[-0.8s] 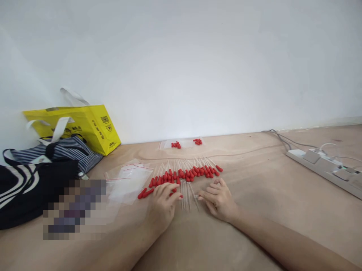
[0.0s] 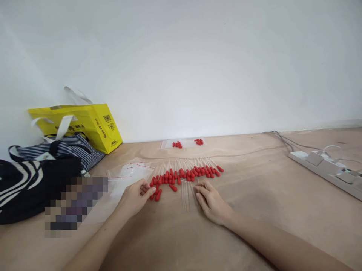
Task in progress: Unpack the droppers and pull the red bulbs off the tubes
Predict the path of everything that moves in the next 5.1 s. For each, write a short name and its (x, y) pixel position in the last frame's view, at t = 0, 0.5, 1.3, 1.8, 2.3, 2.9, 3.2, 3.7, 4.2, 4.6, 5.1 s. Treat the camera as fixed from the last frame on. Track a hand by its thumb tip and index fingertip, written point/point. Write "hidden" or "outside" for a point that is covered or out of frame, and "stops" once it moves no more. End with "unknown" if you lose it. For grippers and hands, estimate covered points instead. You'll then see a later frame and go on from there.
red rubber bulb: hidden (153, 179) (190, 195) (191, 198) (191, 200) (157, 180) (142, 185) (145, 186) stops
clear dropper tube: hidden (157, 168) (198, 192) (199, 197) (198, 199) (202, 187) (199, 184) hidden hidden hidden hidden
left hand: (154, 188)/(149, 191) (154, 178)/(149, 187) (186, 195)/(185, 200) (188, 198)/(190, 199) (184, 199)/(189, 203) (156, 183)/(159, 180) (148, 180)/(143, 179) (176, 211)/(177, 204) (191, 206)/(190, 207) (169, 175)/(165, 173) (158, 179)/(159, 178)
right hand: (200, 194)/(194, 195) (200, 192)/(193, 187) (198, 192)/(194, 184) (197, 196)/(195, 196) (198, 198)/(196, 199) (207, 189)/(201, 189) (209, 189)/(200, 186) (200, 197)/(197, 195) (202, 194)/(198, 194) (204, 191)/(199, 192) (204, 191)/(199, 186)

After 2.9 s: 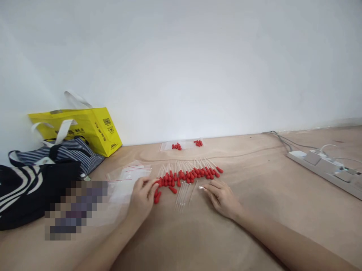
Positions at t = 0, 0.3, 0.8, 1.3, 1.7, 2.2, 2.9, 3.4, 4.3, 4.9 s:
red rubber bulb: (158, 182) (142, 187) (145, 188) (145, 188) (145, 188) (145, 188) (145, 188) (145, 188) (145, 188) hidden
bunch of clear tubes: (185, 194) (185, 194) (185, 194) (193, 197) stops
red rubber bulb: hidden hidden hidden hidden (162, 179) (159, 177) (189, 195) (190, 202) (182, 199) (144, 183)
clear dropper tube: hidden hidden hidden hidden hidden (167, 166) (198, 194) (196, 201) (197, 198) (186, 189)
left hand: (157, 185)/(159, 182) (148, 182)/(144, 181) (177, 213)/(178, 206) (192, 208)/(190, 208) (169, 177)/(165, 175) (159, 181)/(159, 180) (189, 198)/(191, 190) (187, 202)/(188, 205) (179, 200)/(184, 200) (146, 182)/(148, 175)
right hand: (208, 190)/(202, 190) (209, 191)/(200, 188) (200, 198)/(198, 197) (202, 196)/(198, 195) (204, 193)/(200, 193) (205, 192)/(200, 188) (199, 194)/(194, 194) (198, 200)/(195, 201) (202, 198)/(199, 199) (193, 193)/(185, 190)

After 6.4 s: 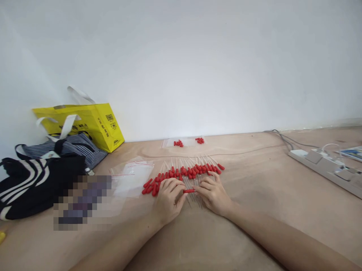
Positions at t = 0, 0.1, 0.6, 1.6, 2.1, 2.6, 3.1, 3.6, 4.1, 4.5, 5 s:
red rubber bulb: (189, 191) (189, 192) (191, 196) (151, 173) hidden hidden hidden hidden hidden hidden hidden
clear dropper tube: (198, 190) (198, 191) (198, 196) (193, 181) hidden hidden hidden hidden hidden hidden hidden
red rubber bulb: hidden hidden hidden hidden hidden (155, 172) (181, 188) (186, 190) (189, 194) (188, 194) (169, 172)
clear dropper tube: hidden hidden hidden hidden hidden (160, 165) (190, 188) (194, 192) (195, 194) (196, 195) (199, 177)
left hand: (186, 193)/(187, 192) (190, 194)/(193, 188) (190, 195)/(194, 195) (152, 175)/(152, 169) (156, 174)/(155, 173) (159, 170)/(156, 176) (183, 188)/(182, 191) (187, 190)/(189, 190) (188, 193)/(188, 195) (186, 192)/(188, 195) (166, 180)/(171, 176)
right hand: (197, 191)/(191, 189) (198, 191)/(193, 191) (197, 194)/(196, 195) (199, 187)/(191, 185) (189, 199)/(190, 197) (197, 189)/(196, 191) (193, 193)/(188, 184) (193, 191)/(190, 189) (197, 192)/(195, 194) (196, 192)/(194, 194) (205, 183)/(196, 177)

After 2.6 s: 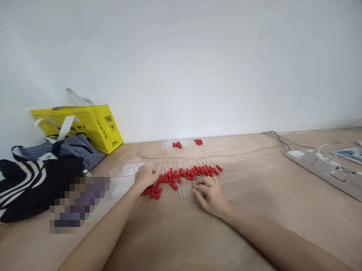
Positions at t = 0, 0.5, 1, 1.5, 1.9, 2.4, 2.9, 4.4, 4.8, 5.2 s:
red rubber bulb: (154, 173) (179, 190) (185, 191) (187, 195) (186, 195) (168, 174) (151, 178) hidden hidden hidden
clear dropper tube: (159, 166) (188, 189) (193, 193) (194, 195) (194, 196) (197, 178) (193, 186) hidden hidden hidden
red rubber bulb: hidden hidden hidden hidden hidden hidden hidden hidden (155, 173) (177, 192)
clear dropper tube: hidden hidden hidden hidden hidden hidden hidden hidden (162, 166) (188, 190)
left hand: (157, 171)/(154, 177) (181, 189)/(181, 192) (185, 191)/(187, 191) (186, 194)/(187, 196) (184, 193)/(186, 197) (164, 181)/(169, 177) (155, 176)/(151, 174) (165, 172)/(161, 176) (159, 170)/(155, 177) (180, 192)/(180, 195)
right hand: (195, 190)/(194, 192) (191, 195)/(187, 185) (191, 192)/(188, 190) (195, 193)/(193, 195) (194, 193)/(193, 196) (203, 185)/(194, 178) (196, 190)/(190, 191) (198, 186)/(194, 188) (198, 186)/(194, 187) (191, 195)/(187, 182)

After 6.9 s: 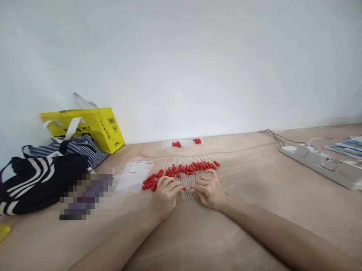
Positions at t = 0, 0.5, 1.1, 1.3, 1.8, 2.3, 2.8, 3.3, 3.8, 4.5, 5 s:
red rubber bulb: (184, 189) (152, 171) hidden hidden hidden hidden hidden hidden hidden hidden hidden
clear dropper tube: (192, 190) (190, 173) hidden hidden hidden hidden hidden hidden hidden hidden hidden
red rubber bulb: hidden hidden hidden hidden (158, 163) (175, 179) (182, 185) (184, 189) (183, 189) (151, 175) hidden
clear dropper tube: hidden hidden hidden hidden (163, 156) (187, 175) (190, 184) (191, 189) (192, 189) (189, 178) hidden
left hand: (178, 187)/(182, 190) (153, 174)/(154, 167) (163, 170)/(161, 171) (164, 170)/(163, 173) (160, 161)/(161, 166) (179, 180)/(179, 181) (182, 187)/(183, 184) (182, 189)/(184, 191) (179, 189)/(183, 191) (155, 174)/(154, 170) (166, 179)/(169, 177)
right hand: (194, 187)/(194, 189) (195, 178)/(188, 176) (182, 186)/(184, 188) (188, 180)/(188, 182) (197, 182)/(195, 183) (194, 182)/(193, 167) (190, 185)/(187, 184) (192, 189)/(190, 190) (193, 189)/(192, 191) (192, 180)/(186, 180) (183, 187)/(184, 188)

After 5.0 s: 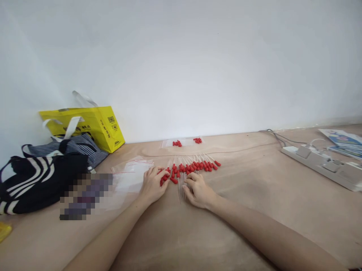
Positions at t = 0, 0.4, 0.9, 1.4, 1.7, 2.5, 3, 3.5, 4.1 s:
red rubber bulb: hidden (166, 171) (173, 177) (185, 186) (185, 189) (154, 170) hidden hidden hidden
clear dropper tube: hidden (169, 162) (185, 169) (192, 186) (191, 189) (192, 175) hidden hidden hidden
red rubber bulb: hidden hidden hidden hidden hidden hidden hidden (161, 163) (183, 186)
clear dropper tube: hidden hidden hidden hidden hidden hidden hidden (165, 153) (191, 185)
left hand: (167, 179)/(169, 177) (170, 169)/(165, 173) (173, 178)/(171, 180) (185, 187)/(187, 185) (184, 189)/(186, 191) (157, 170)/(157, 164) (167, 168)/(164, 170) (163, 162)/(162, 164) (185, 186)/(186, 186)
right hand: (184, 187)/(184, 187) (198, 179)/(195, 181) (195, 180)/(192, 169) (193, 184)/(190, 185) (191, 187)/(190, 190) (198, 178)/(192, 179) (187, 187)/(189, 189) (195, 180)/(193, 179) (192, 186)/(188, 184)

